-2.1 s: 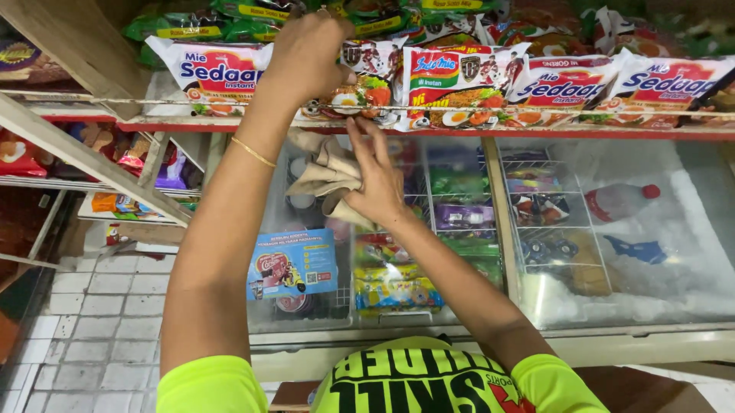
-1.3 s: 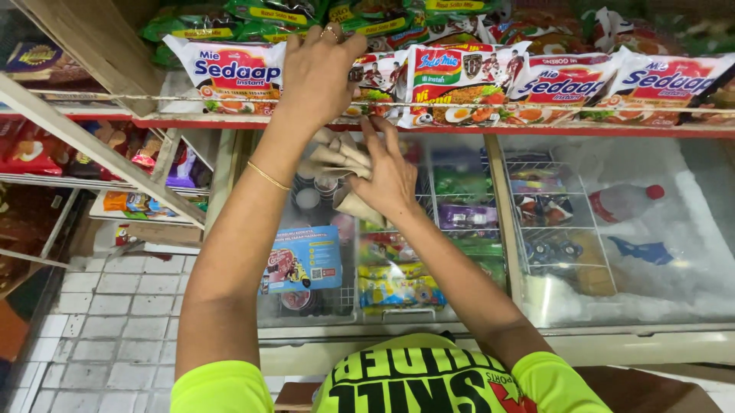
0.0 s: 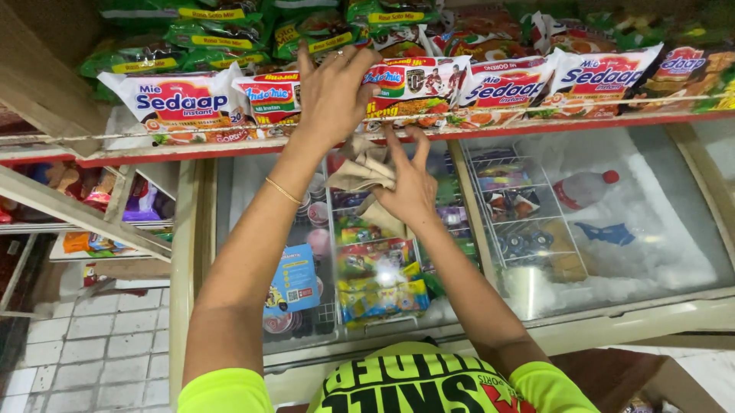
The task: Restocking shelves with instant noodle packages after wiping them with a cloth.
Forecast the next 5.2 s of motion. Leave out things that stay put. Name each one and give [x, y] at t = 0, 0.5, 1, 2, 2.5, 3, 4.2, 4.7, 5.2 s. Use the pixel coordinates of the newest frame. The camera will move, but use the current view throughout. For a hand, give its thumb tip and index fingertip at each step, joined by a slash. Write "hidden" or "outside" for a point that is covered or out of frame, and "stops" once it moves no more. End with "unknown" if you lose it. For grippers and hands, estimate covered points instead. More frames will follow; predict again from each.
beige cloth: [365, 184] [370, 182] [398, 183] [376, 221] [356, 243] [387, 261] outside outside outside
white Indomie noodle packet: [416, 92] [412, 93] [415, 96] [402, 87] stops
white Mie Sedaap noodle packet: [178, 106] [178, 106] [178, 106] [182, 106] [176, 112] [208, 111] stops
left hand: [371, 85]/[373, 58] [365, 92]/[368, 68] [365, 94]/[373, 65] [229, 66]/[214, 59] [228, 108]/[225, 97] [248, 135]/[248, 137] outside outside outside
right hand: [379, 190]/[389, 127] [383, 186]/[382, 127] [408, 184]/[420, 127] [385, 225]/[373, 190] [379, 251]/[354, 218] [400, 274]/[381, 240] outside outside outside

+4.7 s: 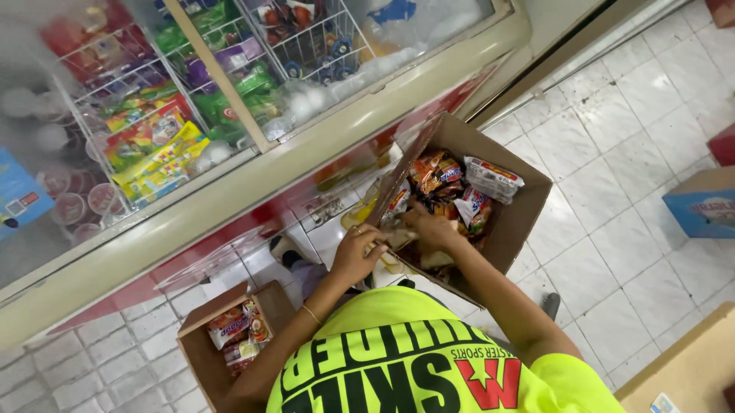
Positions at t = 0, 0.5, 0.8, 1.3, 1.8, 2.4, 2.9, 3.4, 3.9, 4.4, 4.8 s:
beige cloth: [416, 241] [412, 245] [471, 253] [412, 214] [333, 169] [142, 132] [205, 123] [245, 191] [209, 112] [234, 74] [157, 120]
white Indomie noodle packet: hidden hidden [438, 234] [349, 196] [250, 154] [191, 111] [94, 91] [195, 134] [161, 140] [134, 126] [138, 135]
left hand: [385, 249]/[385, 241] [375, 258]/[375, 247] [385, 268]/[375, 230] [352, 238]/[345, 209] [255, 175]/[246, 163] [198, 153]/[188, 141] [122, 128]/[82, 85] [124, 126]/[125, 108] [122, 143]/[128, 134] [117, 132]/[117, 130] [144, 147]/[132, 138]
right hand: [409, 237]/[407, 224] [420, 245]/[406, 228] [483, 232]/[467, 231] [415, 193]/[406, 200] [324, 156]/[342, 145] [166, 149]/[125, 127] [202, 96]/[217, 106] [239, 152]/[242, 149] [203, 98]/[218, 107] [231, 74]/[252, 63] [177, 128]/[145, 98]

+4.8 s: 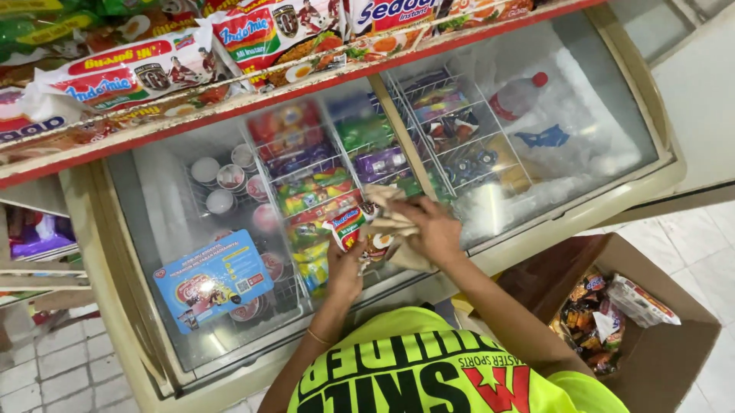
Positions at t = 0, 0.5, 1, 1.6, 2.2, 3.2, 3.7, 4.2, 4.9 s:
beige cloth: [396, 224] [417, 208] [405, 203] [430, 239] [432, 225] [426, 236] [456, 207] [419, 232] [426, 267]
white Indomie noodle packet: [359, 229] [374, 232] [356, 212] [330, 193] [360, 203] [378, 203] [396, 224] [389, 236] [413, 195]
left hand: [365, 241]/[352, 231] [369, 234]/[361, 228] [341, 214]/[335, 211] [312, 212]/[300, 200] [346, 218]/[329, 201] [380, 229]/[360, 211] [381, 250]/[392, 228] [391, 247]/[395, 245] [420, 200]/[388, 151]
right hand: [410, 232]/[393, 205] [424, 212]/[421, 180] [411, 211]/[409, 179] [425, 239]/[431, 213] [432, 219]/[433, 196] [428, 219]/[424, 220] [478, 193]/[456, 192] [425, 235]/[413, 214] [431, 232]/[426, 210]

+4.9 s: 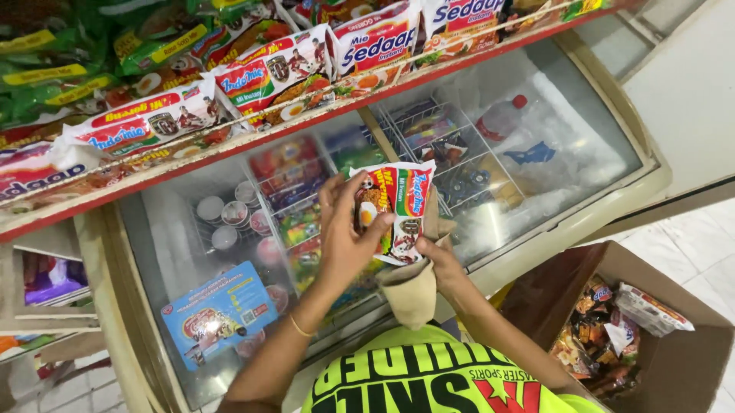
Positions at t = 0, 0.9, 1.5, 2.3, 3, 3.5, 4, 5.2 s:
beige cloth: [413, 281] [392, 209] [419, 215] [389, 260] [404, 218] [433, 206] [399, 238] [407, 248]
white Indomie noodle packet: [393, 211] [365, 230] [373, 250] [339, 232] [402, 239] [380, 231] [363, 247] [376, 246]
left hand: [394, 213]/[363, 171] [374, 241]/[367, 211] [356, 267]/[366, 261] [327, 259]/[338, 244] [400, 254]/[358, 201] [392, 271]/[369, 240] [373, 254]/[349, 235] [381, 264]/[363, 228]
right hand: [415, 247]/[411, 226] [383, 243]/[388, 204] [406, 218]/[416, 192] [397, 273]/[386, 250] [425, 215]/[408, 214] [454, 197]/[425, 198] [390, 256]/[389, 210] [408, 254]/[401, 226]

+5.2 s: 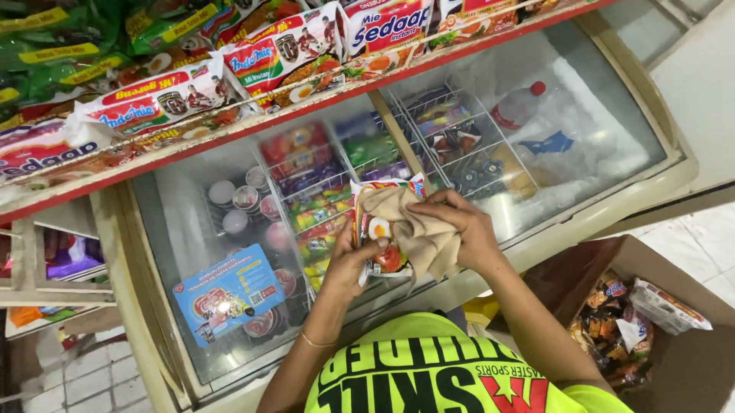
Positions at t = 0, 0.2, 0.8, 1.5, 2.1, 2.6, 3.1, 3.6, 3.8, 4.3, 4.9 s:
beige cloth: [416, 229] [442, 216] [384, 272] [427, 268] [435, 182] outside outside outside outside [492, 226] [524, 282]
white Indomie noodle packet: [385, 227] [393, 229] [350, 183] [345, 175] [282, 74] outside outside outside outside outside hidden
left hand: [390, 245]/[373, 210] [387, 243]/[375, 214] [344, 212]/[330, 201] [337, 213]/[299, 183] [266, 132]/[208, 86] [347, 0]/outside outside outside outside [378, 29]/[359, 17] [505, 261]/[501, 256]
right hand: [417, 236]/[410, 207] [439, 220]/[437, 193] [375, 283]/[374, 249] [404, 268]/[401, 187] [403, 195]/[377, 121] [477, 12]/outside outside outside [426, 2]/outside [496, 219]/[490, 225] [531, 281]/[521, 280]

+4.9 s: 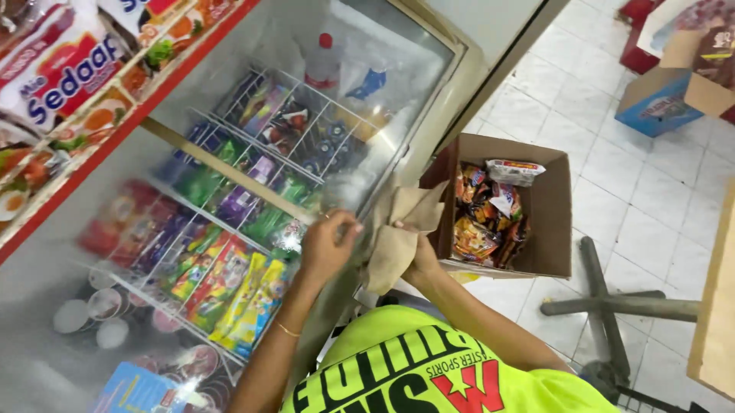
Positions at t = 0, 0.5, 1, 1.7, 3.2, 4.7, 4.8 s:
beige cloth: [400, 229] [536, 189] [542, 186] [602, 214] [335, 227] [288, 224] [283, 245]
white Indomie noodle packet: [514, 172] [514, 172] [546, 164] hidden [312, 253] [313, 255] [310, 264]
left hand: [361, 230]/[356, 226] [506, 235]/[502, 231] [534, 234]/[512, 221] [527, 212]/[528, 241] [324, 271]/[309, 266] [288, 253]/[292, 239] [291, 267]/[293, 263]
right hand: [404, 225]/[396, 230] [532, 191]/[530, 180] [538, 185]/[545, 161] [606, 223]/[601, 208] [332, 229]/[314, 209] [299, 222]/[273, 203] [297, 246]/[273, 235]

